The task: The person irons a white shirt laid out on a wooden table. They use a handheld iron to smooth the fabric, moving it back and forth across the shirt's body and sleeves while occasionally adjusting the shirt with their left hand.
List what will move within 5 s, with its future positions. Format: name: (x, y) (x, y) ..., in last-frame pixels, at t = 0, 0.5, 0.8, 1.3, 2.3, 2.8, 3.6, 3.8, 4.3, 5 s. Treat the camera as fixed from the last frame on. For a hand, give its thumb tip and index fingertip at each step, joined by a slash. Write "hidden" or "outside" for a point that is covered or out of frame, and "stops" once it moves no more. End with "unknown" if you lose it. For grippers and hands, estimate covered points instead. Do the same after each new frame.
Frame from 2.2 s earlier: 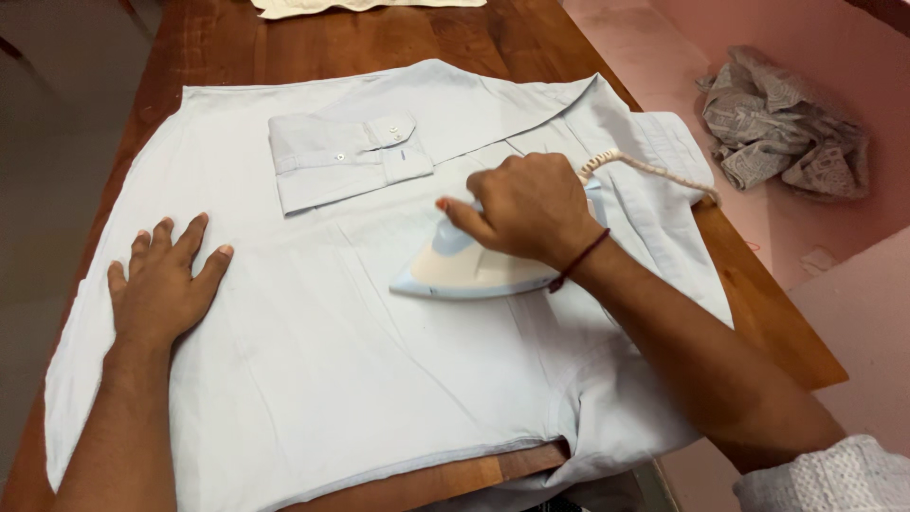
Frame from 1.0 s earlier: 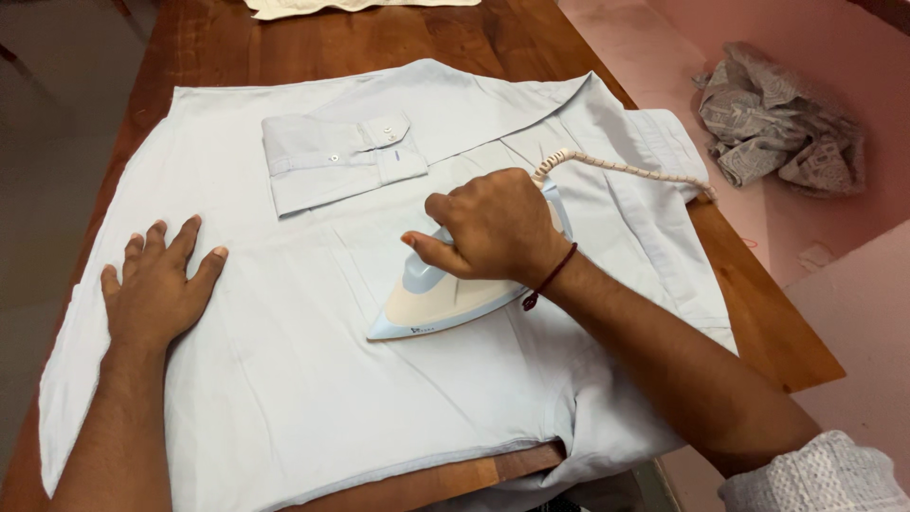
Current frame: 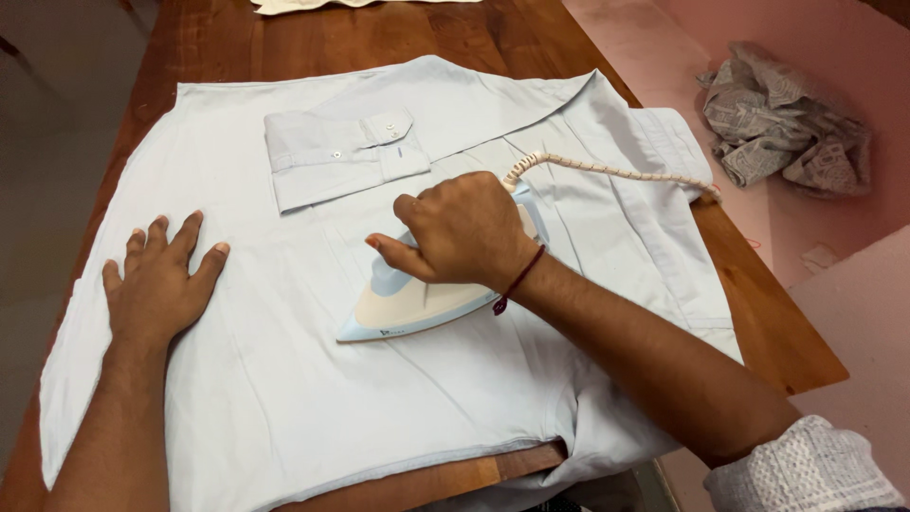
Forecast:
white and blue electric iron: (438, 276) (418, 251) (415, 267) (400, 258) (401, 274) (378, 282) (349, 272) (345, 306) (331, 277) (328, 296)
left hand: (226, 251)/(195, 219) (227, 251)/(196, 219) (227, 251)/(196, 217) (225, 251)/(194, 217) (226, 252)/(196, 218) (226, 253)/(197, 219) (222, 253)/(194, 220) (220, 254)/(192, 221) (214, 258)/(187, 225) (169, 263)/(137, 225)
right hand: (375, 239)/(438, 237) (348, 192)/(410, 215) (342, 234)/(409, 236) (322, 211)/(385, 224) (389, 271)/(395, 234) (356, 277)/(369, 238) (307, 265)/(343, 227) (321, 307)/(330, 256) (291, 271)/(326, 225) (290, 297)/(324, 249)

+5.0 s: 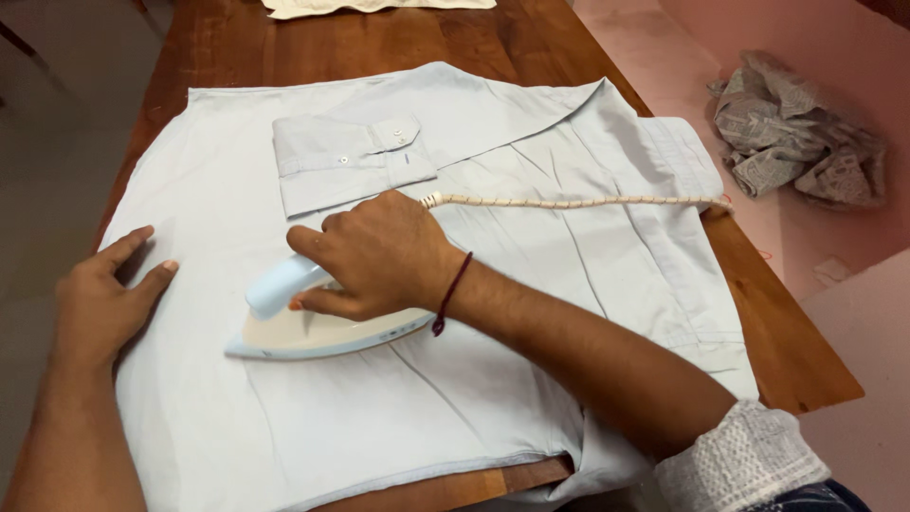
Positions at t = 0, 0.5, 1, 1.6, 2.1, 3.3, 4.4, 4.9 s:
white and blue electric iron: (334, 303) (315, 289) (295, 295) (294, 305) (254, 300) (208, 343) (206, 339) (224, 350)
left hand: (178, 268)/(147, 230) (146, 275)/(125, 238) (123, 268)/(133, 235) (418, 432)/(442, 398) (488, 328)/(476, 264) (507, 306)/(480, 242) (135, 292)/(150, 261) (150, 306)/(166, 253)
right hand: (297, 304)/(330, 256) (267, 283)/(315, 247) (245, 293)/(299, 253) (247, 309)/(290, 261) (196, 298)/(246, 257) (129, 361)/(183, 307) (122, 361)/(171, 292) (134, 370)/(197, 325)

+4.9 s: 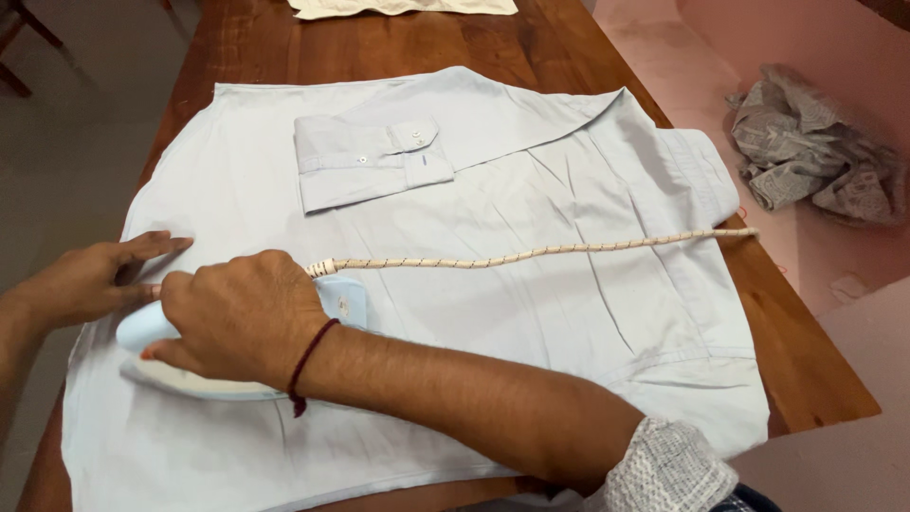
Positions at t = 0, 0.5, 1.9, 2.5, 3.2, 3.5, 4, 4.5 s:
white and blue electric iron: (236, 344) (242, 394) (304, 265) (406, 224) (458, 208) stops
left hand: (163, 297)/(180, 246) (159, 294)/(174, 244) (199, 282)/(187, 270) (275, 277)/(253, 240) (282, 278)/(249, 235) (281, 277)/(247, 233) (279, 276)/(245, 235) (261, 278)/(228, 235)
right hand: (149, 362)/(211, 319) (170, 427)/(237, 368) (337, 235)/(364, 221) (488, 216)/(451, 211) (538, 208)/(543, 162) (538, 212)/(539, 166) (530, 208)/(534, 164) (534, 194)/(545, 171)

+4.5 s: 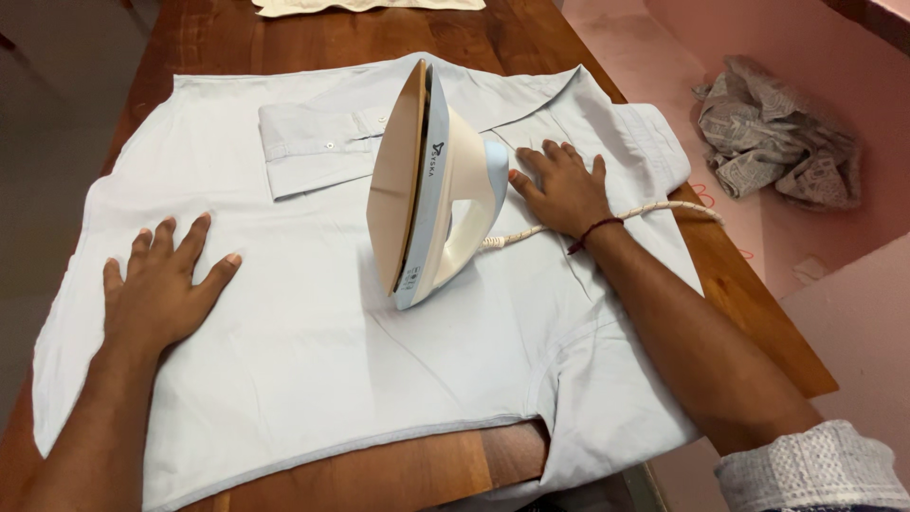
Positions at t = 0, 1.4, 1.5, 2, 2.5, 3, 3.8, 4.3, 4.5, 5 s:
white and blue electric iron: (432, 185) (304, 257) (292, 285) (262, 298) (294, 254) (300, 309) (353, 371) (354, 381) (351, 326) (374, 257)
left hand: (238, 263)/(202, 221) (78, 235)/(104, 226) (40, 239)/(85, 228) (21, 234)/(95, 226) (73, 227)/(122, 226) (95, 227)/(132, 226) (165, 257)/(151, 234) (176, 265)/(158, 235) stops
right hand: (511, 178)/(521, 157) (310, 268)/(289, 201) (270, 298)/(249, 239) (202, 308)/(209, 269) (213, 239)/(247, 215) (241, 311)/(270, 274) (298, 393)/(327, 339) (309, 415)/(331, 355) (301, 335)/(322, 287) (314, 252)/(357, 218)

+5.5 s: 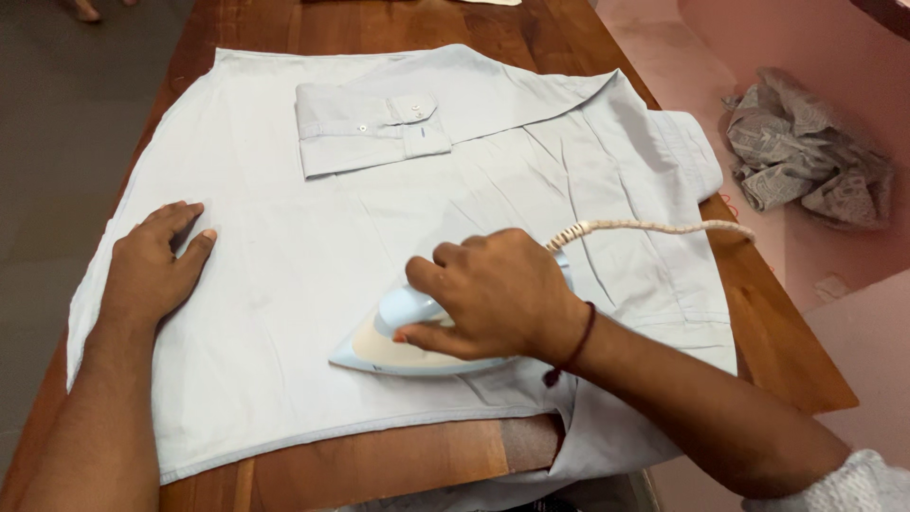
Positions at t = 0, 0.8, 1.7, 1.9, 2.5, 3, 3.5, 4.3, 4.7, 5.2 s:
white and blue electric iron: (441, 324) (466, 230) (489, 345) (486, 303) (503, 246) (535, 302) (546, 235) (592, 256) (596, 219) (610, 249)
right hand: (396, 336)/(444, 291) (422, 212)/(463, 188) (465, 364)/(496, 305) (462, 315)/(491, 268) (470, 241)/(506, 209) (529, 317)/(540, 266) (517, 235)/(543, 203) (574, 266)/(581, 221) (557, 199)/(602, 180) (600, 259)/(602, 213)

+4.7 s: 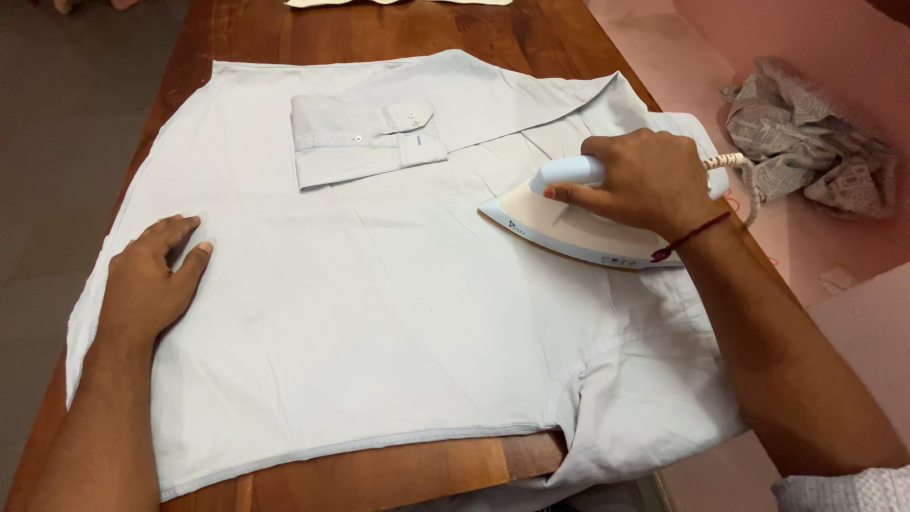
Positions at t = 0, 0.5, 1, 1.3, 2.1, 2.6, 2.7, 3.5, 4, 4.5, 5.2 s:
white and blue electric iron: (590, 218) (606, 247) (587, 219) (603, 250) (601, 233) (445, 253) (390, 266) (266, 269) (270, 347) (288, 328) (323, 303)
left hand: (207, 247)/(195, 221) (206, 248)/(193, 221) (206, 247)/(192, 221) (206, 248)/(192, 221) (209, 245)/(196, 218) (194, 235)/(182, 210) (170, 224)/(171, 206) (39, 202)/(130, 196) (46, 202)/(129, 201) (79, 205)/(139, 208) (122, 208)/(156, 211)
right hand: (551, 199)/(596, 178) (595, 258)/(596, 212) (560, 211)/(587, 168) (594, 258)/(586, 214) (599, 239)/(580, 189) (452, 261)/(412, 199) (373, 272)/(340, 201) (214, 270)/(218, 230) (213, 380)/(238, 315) (234, 349)/(262, 288) (264, 321)/(318, 268)

